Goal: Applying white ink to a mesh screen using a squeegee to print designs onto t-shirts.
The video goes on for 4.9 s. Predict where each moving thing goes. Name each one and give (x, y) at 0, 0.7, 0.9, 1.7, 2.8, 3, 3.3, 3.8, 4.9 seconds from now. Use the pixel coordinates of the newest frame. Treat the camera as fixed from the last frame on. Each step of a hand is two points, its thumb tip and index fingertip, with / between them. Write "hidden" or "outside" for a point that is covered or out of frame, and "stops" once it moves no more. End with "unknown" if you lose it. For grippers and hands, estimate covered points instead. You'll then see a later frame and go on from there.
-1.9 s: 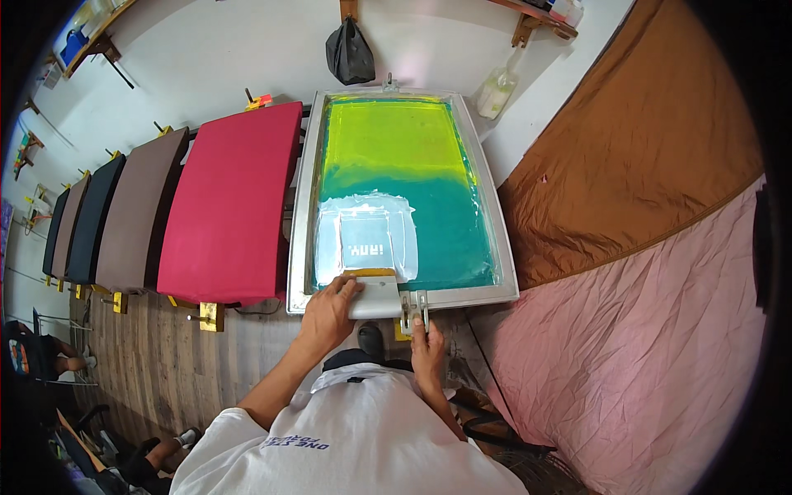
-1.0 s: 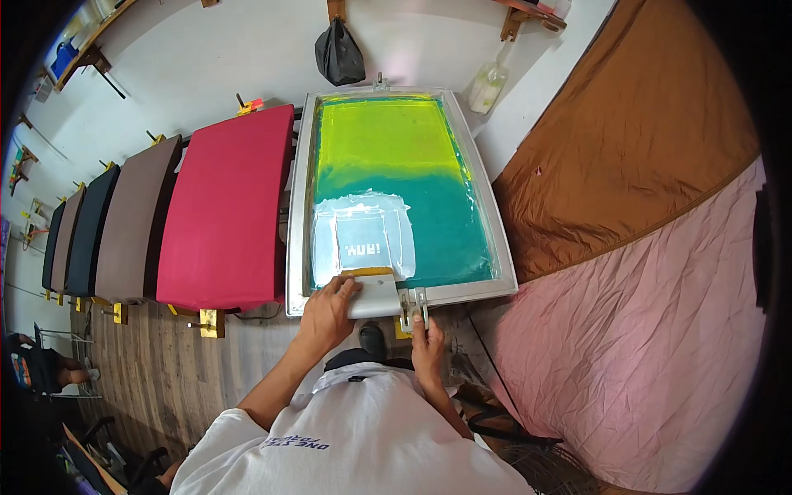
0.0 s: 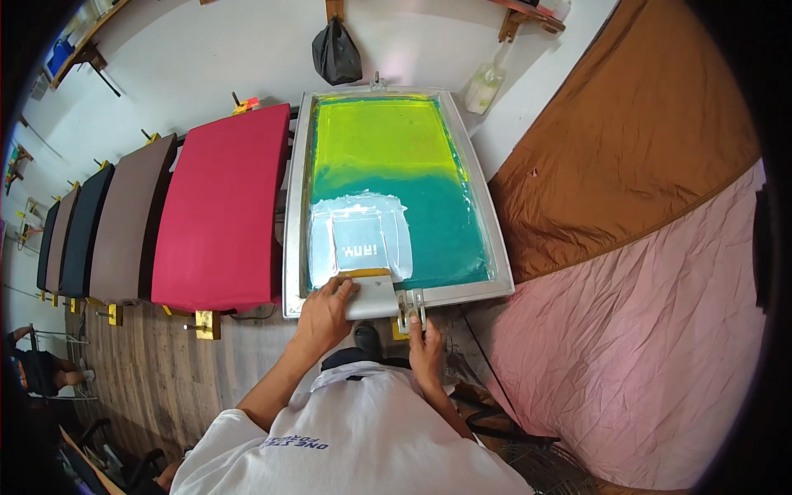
aluminum squeegee: (369, 295) (362, 283) (364, 279) (350, 268) (345, 263) (349, 241) (348, 241) (354, 245) (366, 275)
left hand: (347, 315)/(353, 286) (344, 294)/(354, 277) (347, 288)/(354, 275) (331, 272)/(348, 254) (329, 279)/(331, 265) (339, 261)/(336, 244) (337, 251)/(348, 233) (332, 249)/(342, 237) (345, 280)/(357, 266)
right hand: (414, 318)/(411, 327) (374, 291)/(375, 273) (385, 282)/(374, 271) (369, 267)/(361, 255) (368, 261)/(353, 256) (373, 245)/(355, 238) (370, 245)/(362, 234) (373, 251)/(355, 236) (387, 273)/(373, 261)

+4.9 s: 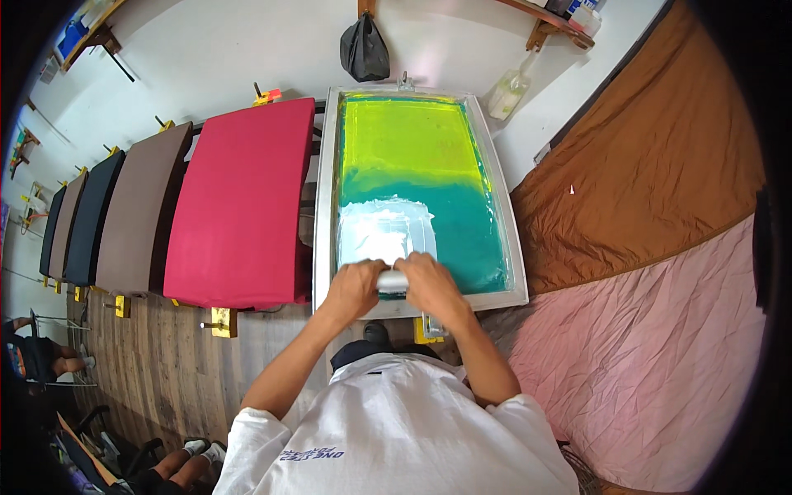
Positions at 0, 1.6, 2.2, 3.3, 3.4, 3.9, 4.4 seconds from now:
aluminum squeegee: (392, 280) (394, 289) (390, 289) (409, 250) (405, 246) (401, 268) (395, 291)
left hand: (371, 283)/(384, 269) (372, 295)/(384, 279) (367, 297)/(382, 276) (384, 263)/(395, 248) (382, 259)/(394, 244) (379, 279)/(388, 264) (370, 302)/(387, 275)
right hand: (413, 278)/(400, 266) (417, 293)/(401, 278) (412, 295)/(396, 275) (425, 261)/(409, 241) (423, 257)/(406, 237) (420, 275)/(405, 259) (416, 297)/(400, 274)

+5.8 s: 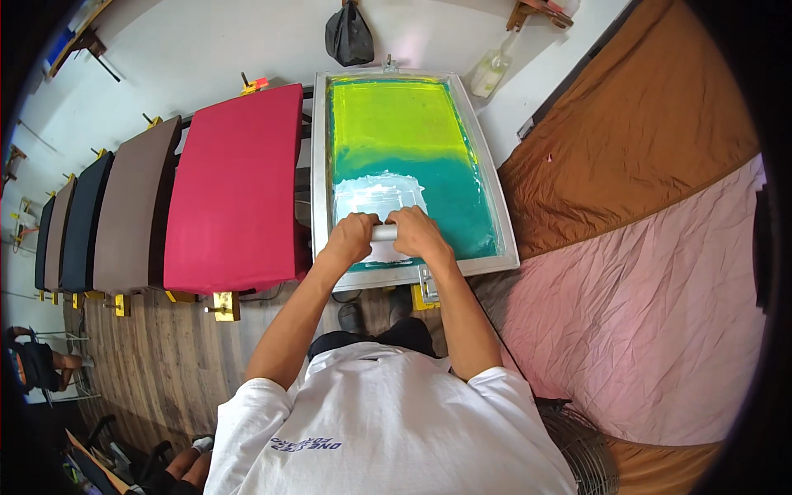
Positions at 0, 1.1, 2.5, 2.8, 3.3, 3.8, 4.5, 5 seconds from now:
aluminum squeegee: (384, 231) (393, 266) (397, 242) (405, 249) (397, 197) (398, 222) (399, 204) (397, 263)
left hand: (363, 238)/(375, 226) (374, 279)/(384, 255) (377, 253)/(382, 237) (385, 263)/(386, 248) (376, 207)/(378, 197) (376, 231)/(384, 219) (377, 219)/(381, 209) (379, 274)/(386, 252)
right hand: (401, 238)/(391, 227) (411, 276)/(397, 254) (412, 247)/(398, 231) (420, 254)/(403, 240) (412, 206)/(397, 195) (416, 230)/(401, 215) (415, 218)/(404, 208) (420, 270)/(404, 247)

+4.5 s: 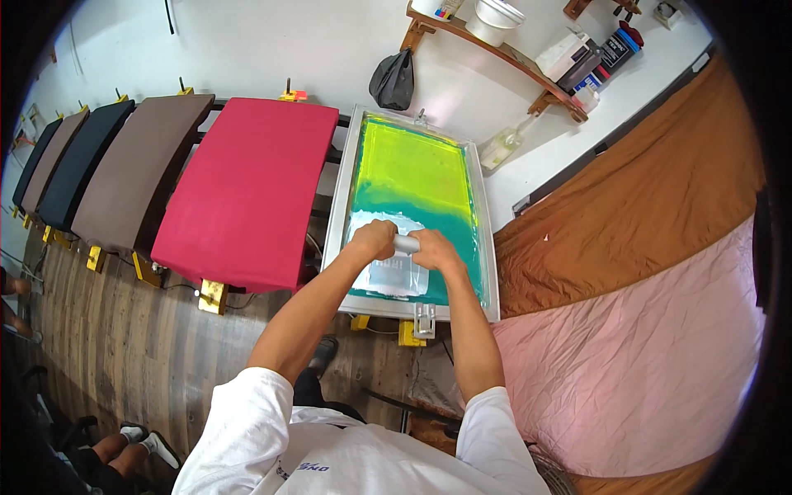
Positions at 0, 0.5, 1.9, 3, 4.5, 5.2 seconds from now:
aluminum squeegee: (406, 244) (394, 295) (396, 248) (391, 298) (386, 308) (386, 308)
left hand: (383, 252)/(388, 244) (375, 302)/(386, 284) (373, 251)/(382, 244) (382, 315)/(386, 285) (309, 293)/(319, 274) (335, 269)/(298, 295)
right hand: (418, 259)/(409, 248) (413, 306)/(404, 283) (413, 262)/(400, 245) (406, 312)/(399, 285) (485, 294)/(482, 307) (488, 292)/(484, 305)

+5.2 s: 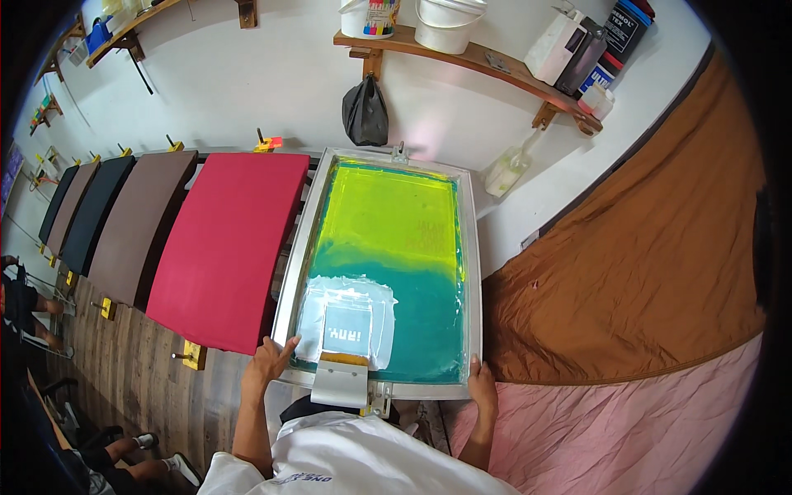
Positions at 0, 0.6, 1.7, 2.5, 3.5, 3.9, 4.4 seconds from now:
framed green mesh printing screen: (384, 264) (385, 262) (386, 259) (243, 261) (212, 235) stops
left hand: (296, 337)/(271, 355) (298, 339)/(271, 354) (257, 324)/(272, 339) (141, 300)/(163, 315) (129, 269)/(142, 285) (131, 271)/(143, 286) (135, 277)/(149, 288)
right hand: (475, 356)/(476, 365) (476, 356)/(476, 365) (500, 359)/(482, 367) (352, 397)/(363, 395) (290, 331)/(299, 348) (284, 333)/(296, 348) (285, 336)/(294, 349)

